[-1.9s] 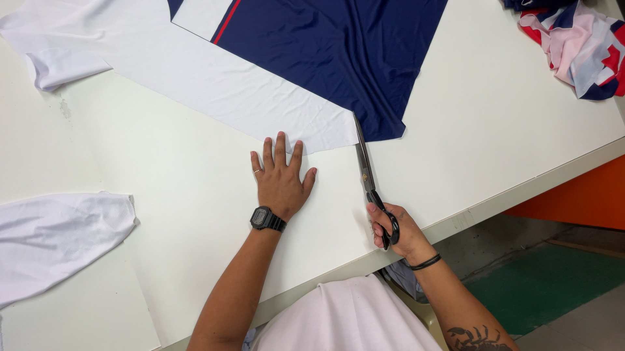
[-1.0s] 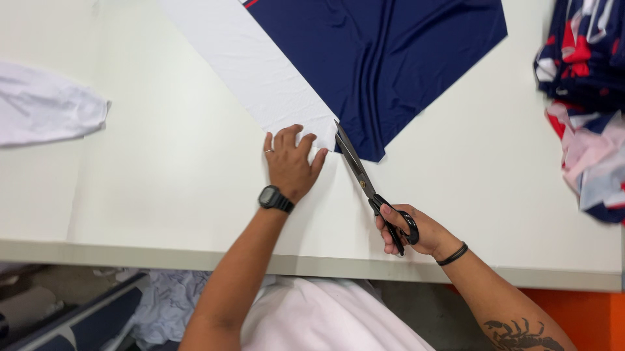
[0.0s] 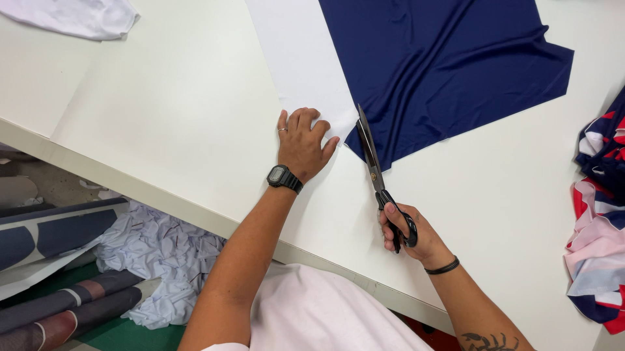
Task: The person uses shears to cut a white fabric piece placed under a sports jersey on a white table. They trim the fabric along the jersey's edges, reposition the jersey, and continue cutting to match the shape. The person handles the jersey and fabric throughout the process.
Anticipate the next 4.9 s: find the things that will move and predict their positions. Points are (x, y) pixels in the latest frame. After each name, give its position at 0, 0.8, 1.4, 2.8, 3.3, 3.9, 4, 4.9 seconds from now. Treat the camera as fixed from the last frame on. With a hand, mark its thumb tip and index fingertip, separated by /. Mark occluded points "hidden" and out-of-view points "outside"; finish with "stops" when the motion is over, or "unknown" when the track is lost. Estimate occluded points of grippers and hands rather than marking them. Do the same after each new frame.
black-handled shears: (378, 181) (334, 189) (329, 172) (359, 177) (370, 165) (368, 169) (367, 165) (360, 151)
white fabric piece: (303, 60) (289, 31) (279, 8) (282, 14) (273, 33) (283, 41) (281, 39) (279, 35)
left hand: (335, 140)/(326, 130) (323, 118)/(322, 97) (330, 112)/(326, 92) (331, 120)/(320, 96) (322, 123)/(305, 100) stops
right hand: (389, 201)/(383, 223) (327, 212)/(316, 228) (314, 188)/(307, 207) (363, 197)/(359, 220) (375, 186)/(381, 208) (368, 194)/(383, 215) (370, 187)/(380, 210) (362, 172)/(374, 195)

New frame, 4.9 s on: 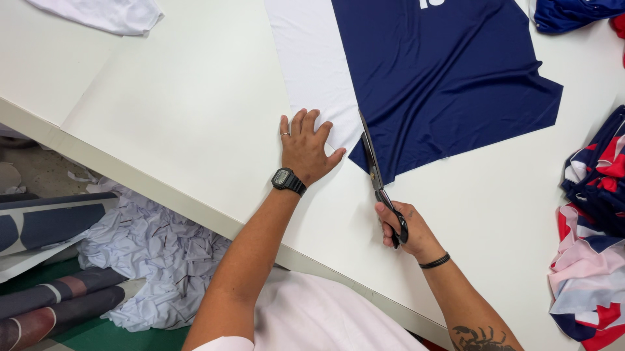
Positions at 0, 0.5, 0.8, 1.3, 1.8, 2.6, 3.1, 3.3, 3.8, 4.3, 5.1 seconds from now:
black-handled shears: (377, 180) (373, 163) (373, 161) (369, 144) (369, 142) (366, 127) (364, 126) (365, 114) (363, 105) (362, 106) (355, 77)
white fabric piece: (314, 66) (312, 60) (311, 61) (307, 54) (306, 52) (306, 40) (293, 1) outside (303, 7) (302, 8) (301, 4)
left hand: (341, 152)/(328, 128) (341, 151)/(328, 127) (341, 150)/(328, 126) (341, 150)/(328, 125) (342, 151)/(329, 125) (343, 148)/(330, 121) (334, 116)/(315, 86) (326, 107)/(306, 72) stops
right hand: (378, 200)/(386, 222) (377, 182)/(376, 204) (374, 180)/(380, 202) (375, 160)/(373, 183) (371, 159)/(374, 180) (366, 149)/(371, 161) (372, 145)/(369, 163) (378, 132)/(370, 156) (372, 121)/(368, 145) (364, 120)/(369, 145) (356, 88)/(361, 115)

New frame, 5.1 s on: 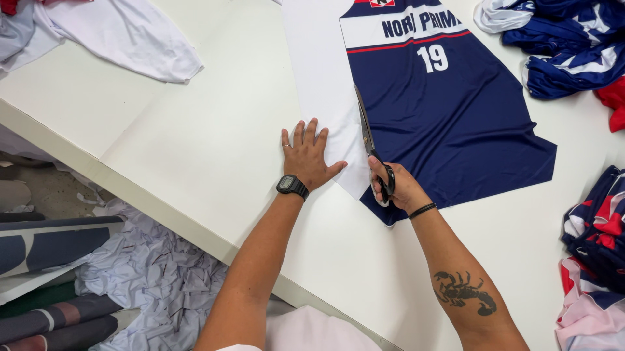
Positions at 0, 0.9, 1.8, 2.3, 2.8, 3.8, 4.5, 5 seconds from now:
black-handled shears: (369, 144) (362, 122) (359, 102) (357, 97) (352, 72) (349, 53) (442, 262) outside
navy number 19 jersey: (441, 105) (441, 105) (441, 105) (441, 105) (441, 105) (441, 105) (445, 162) (454, 236)
white fabric piece: (322, 80) (320, 74) (317, 67) (317, 64) (315, 57) (315, 51) (312, 123) (291, 173)
left hand: (343, 165)/(325, 131) (342, 165)/(323, 131) (342, 166)/(323, 131) (343, 165)/(323, 130) (342, 165)/(322, 129) (341, 165)/(321, 129) (331, 196)/(326, 195) (223, 127)/(215, 109)
right hand: (370, 154)/(373, 177) (365, 129)/(365, 154) (361, 106)/(364, 135) (353, 103)/(361, 126) (356, 77)/(359, 107) (349, 57)/(355, 86) (426, 293)/(447, 275) outside

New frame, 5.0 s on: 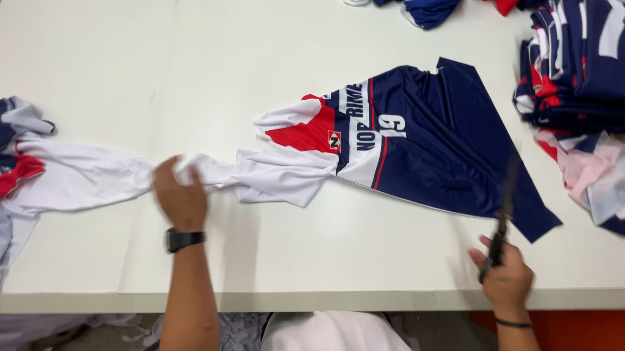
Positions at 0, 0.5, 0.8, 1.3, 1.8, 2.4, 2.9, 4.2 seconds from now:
black-handled shears: (502, 222) (437, 162) (440, 165) (441, 173) (361, 275) (354, 280) (347, 259) (352, 251)
navy number 19 jersey: (415, 141) (412, 137) (412, 137) (404, 151) (397, 157) stops
white fabric piece: (269, 175) (284, 218) (280, 221) (266, 201) (272, 214) (258, 227) (257, 228) (254, 231)
left hand: (197, 171)/(183, 162) (284, 248)/(276, 226) (284, 139)/(276, 124) (283, 126)/(268, 98) (275, 232)/(258, 202) (295, 223)/(290, 210) (308, 217)/(301, 197) (311, 232)/(306, 216)
right hand: (471, 247)/(493, 241) (423, 196)/(447, 196) (423, 196)/(447, 197) (420, 208)/(445, 207) (368, 308)/(372, 323) (357, 303)/(363, 320) (349, 284)/(360, 303) (358, 271)/(370, 288)

